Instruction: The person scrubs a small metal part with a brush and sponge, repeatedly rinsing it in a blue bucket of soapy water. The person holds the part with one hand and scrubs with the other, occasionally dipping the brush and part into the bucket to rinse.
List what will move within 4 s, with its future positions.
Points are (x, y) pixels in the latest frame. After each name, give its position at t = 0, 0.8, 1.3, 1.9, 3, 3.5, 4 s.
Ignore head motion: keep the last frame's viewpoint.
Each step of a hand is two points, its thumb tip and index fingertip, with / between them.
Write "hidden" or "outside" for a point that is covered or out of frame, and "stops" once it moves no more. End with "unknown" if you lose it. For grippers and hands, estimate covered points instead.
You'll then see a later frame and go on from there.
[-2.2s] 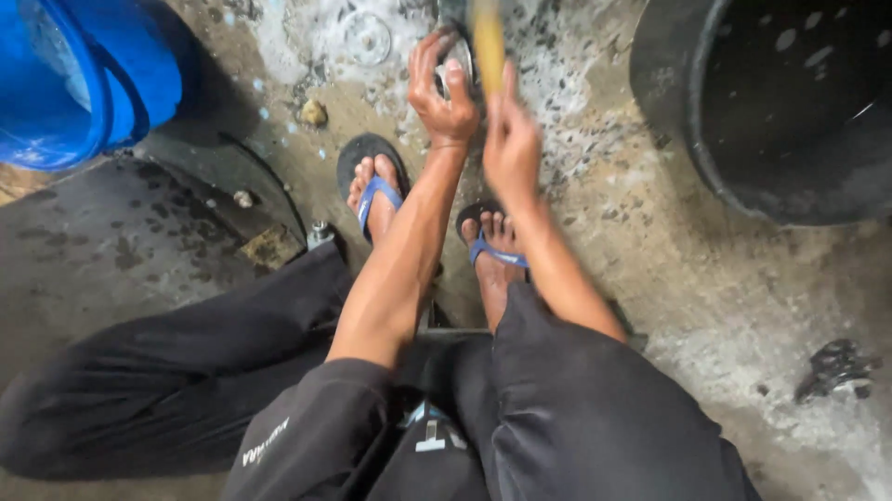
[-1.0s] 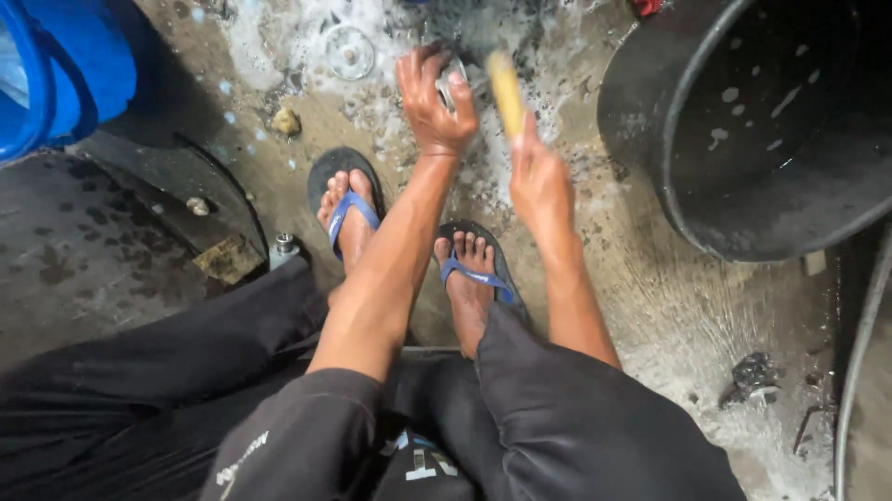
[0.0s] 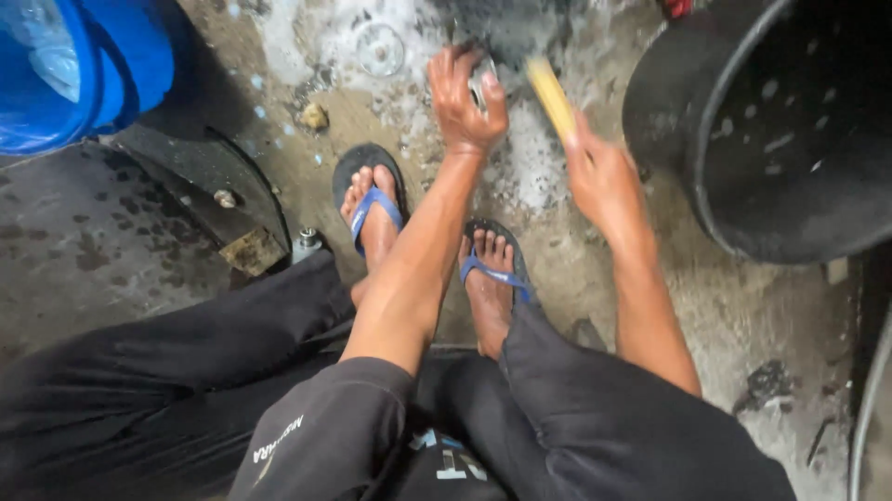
yellow scrub brush: (552, 100) (551, 76) (547, 75) (571, 12) (592, 31) (600, 47) (610, 66)
round metal part: (481, 81) (479, 73) (476, 69) (481, 79) (478, 79) (468, 109) (486, 63)
left hand: (490, 68)/(483, 47) (484, 66)/(481, 47) (484, 65)/(481, 47) (484, 79)/(484, 53) (484, 80)/(483, 51) (458, 78)/(477, 96) (502, 41)/(485, 52)
right hand: (571, 125)/(573, 95) (568, 111)/(571, 84) (568, 105)/(573, 85) (523, 39)/outside (554, 30)/outside unknown

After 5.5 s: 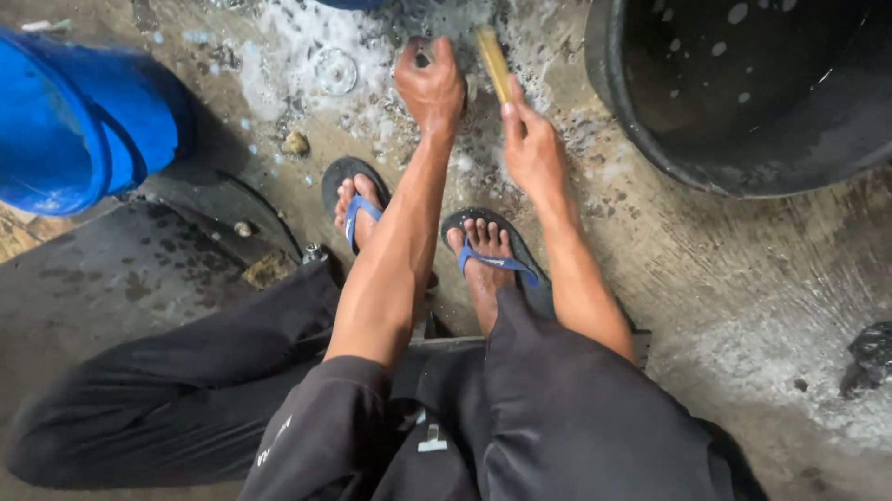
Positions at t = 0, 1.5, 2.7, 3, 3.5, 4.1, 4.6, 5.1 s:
yellow scrub brush: (495, 67) (471, 135) (479, 50) (477, 75) (487, 83) (504, 51) (493, 86) (503, 64)
round metal part: (425, 61) (429, 74) (427, 66) (424, 66) (427, 50) (428, 40) (435, 20) (445, 14)
left hand: (437, 41)/(437, 46) (430, 65)/(436, 47) (434, 75)/(440, 59) (431, 74)/(439, 56) (436, 42)/(443, 36) (439, 35)/(444, 26) (443, 24)/(448, 17) (457, 25)/(464, 24)
right hand: (507, 120)/(513, 87) (475, 158)/(488, 124) (491, 116)/(502, 85) (484, 127)/(491, 95) (487, 138)/(502, 105) (491, 124)/(508, 91) (489, 128)/(506, 97) (494, 117)/(514, 87)

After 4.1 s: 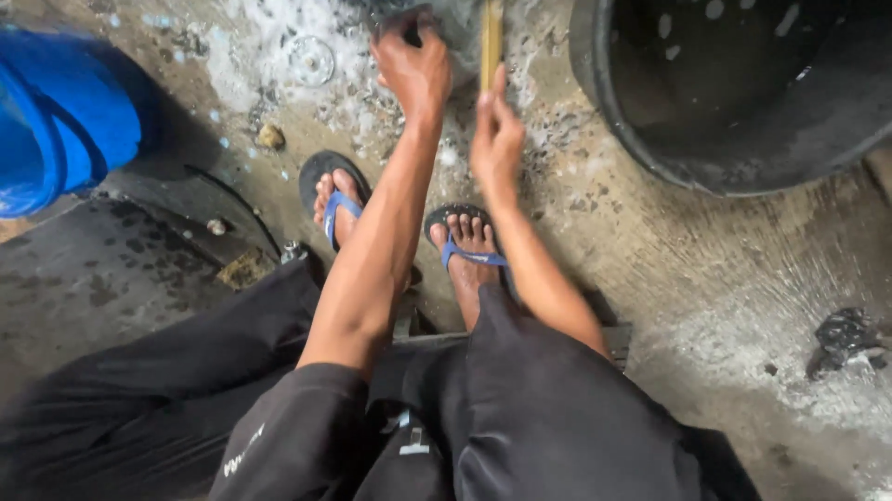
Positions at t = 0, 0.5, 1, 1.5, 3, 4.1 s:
yellow scrub brush: (492, 45) (480, 81) (491, 58) (481, 35) (505, 69) (517, 73)
round metal part: (413, 31) (420, 9) (431, 4) (431, 13) (425, 4) (464, 13)
left hand: (425, 26)/(429, 16) (428, 15)/(434, 7) (443, 16)/(450, 15) (435, 21)/(438, 27) outside/(425, 15) outside
right hand: (478, 120)/(496, 87) (476, 124)/(494, 92) (481, 113)/(501, 82) (478, 105)/(494, 68) (509, 93)/(506, 86) (507, 124)/(523, 89)

